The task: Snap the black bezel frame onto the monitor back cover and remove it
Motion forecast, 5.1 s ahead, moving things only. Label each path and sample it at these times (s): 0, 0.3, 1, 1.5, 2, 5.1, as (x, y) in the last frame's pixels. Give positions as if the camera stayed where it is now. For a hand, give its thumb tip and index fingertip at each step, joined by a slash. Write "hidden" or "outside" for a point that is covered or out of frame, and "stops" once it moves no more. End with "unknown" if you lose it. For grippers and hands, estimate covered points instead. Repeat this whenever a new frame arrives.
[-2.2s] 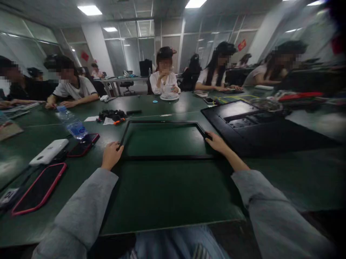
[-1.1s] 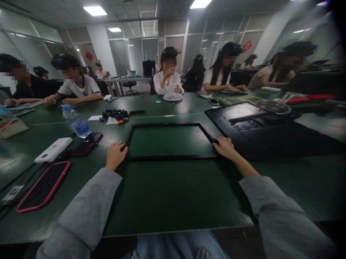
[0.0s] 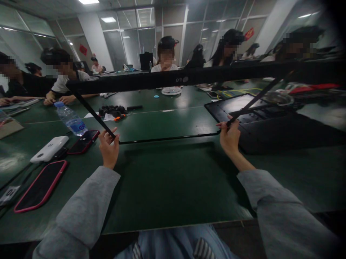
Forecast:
black monitor bezel frame: (170, 112) (170, 111) (166, 128) (166, 133) (167, 132) (159, 134)
left hand: (119, 135)/(109, 130) (120, 136)/(110, 130) (121, 138)/(120, 135) (125, 142)/(123, 137) (125, 144)/(122, 139) unknown
right hand: (224, 122)/(227, 115) (222, 123)/(224, 117) (213, 130)/(218, 124) (212, 134)/(211, 129) (213, 133)/(212, 127) (211, 138)/(207, 132)

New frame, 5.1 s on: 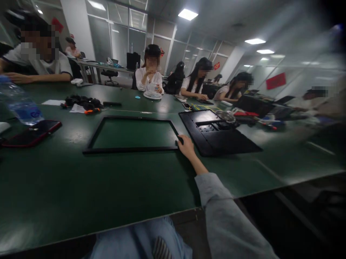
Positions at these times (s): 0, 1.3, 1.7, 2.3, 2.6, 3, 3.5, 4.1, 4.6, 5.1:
black monitor bezel frame: (138, 134) (142, 135) (142, 135) (147, 134) (146, 135) (145, 133) (142, 129) (137, 108) (148, 112) (146, 123)
black monitor back cover: (216, 132) (216, 132) (216, 132) (216, 132) (216, 132) (216, 132) (205, 130) (193, 129) (147, 128) (147, 127)
right hand: (183, 142)/(181, 136) (183, 141)/(181, 137) (183, 141)/(181, 137) (184, 140)/(182, 136) (183, 140)/(182, 136) (214, 137)/(226, 132) unknown

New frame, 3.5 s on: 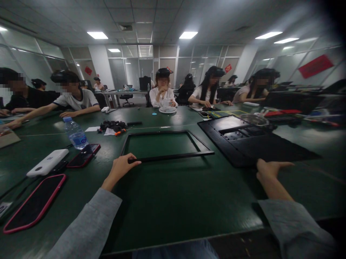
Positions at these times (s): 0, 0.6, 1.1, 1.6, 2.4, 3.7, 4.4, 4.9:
black monitor bezel frame: (163, 145) (157, 126) (168, 129) (166, 138) (167, 141) stops
black monitor back cover: (231, 140) (214, 140) (167, 143) (166, 141) (167, 142) stops
left hand: (140, 162)/(136, 160) (133, 152)/(129, 153) (135, 154)/(131, 153) (139, 160)/(134, 157) (130, 150)/(125, 145) (154, 152)/(153, 144) stops

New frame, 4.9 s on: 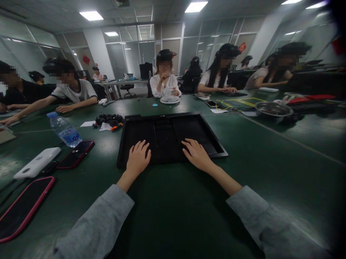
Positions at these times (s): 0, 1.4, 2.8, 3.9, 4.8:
right hand: (184, 149)/(181, 142) (183, 149)/(181, 141) (187, 150)/(190, 141) (186, 149)/(187, 139) (186, 149)/(183, 141)

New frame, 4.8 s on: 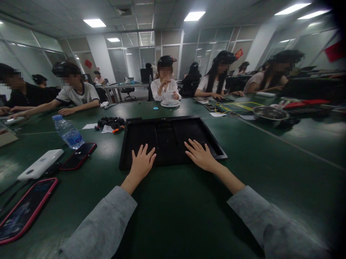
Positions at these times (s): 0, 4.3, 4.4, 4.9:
black monitor bezel frame: (169, 141) (169, 132) (169, 139) (168, 145)
black monitor back cover: (169, 142) (271, 139) stops
left hand: (155, 155)/(155, 148) (125, 147)/(121, 144) (125, 148)/(123, 148) (125, 151)/(122, 150)
right hand: (187, 152)/(184, 143) (217, 146)/(217, 139) (216, 147)/(215, 143) (212, 151)/(214, 146)

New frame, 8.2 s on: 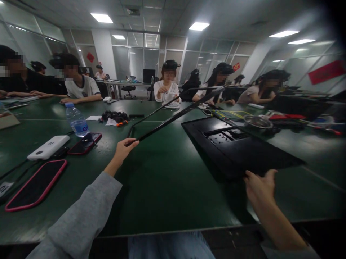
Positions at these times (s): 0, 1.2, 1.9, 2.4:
black monitor bezel frame: (170, 113) (174, 133) stops
left hand: (139, 142)/(137, 141) (143, 150)/(141, 147) (145, 153)/(141, 151) (133, 144)/(130, 143)

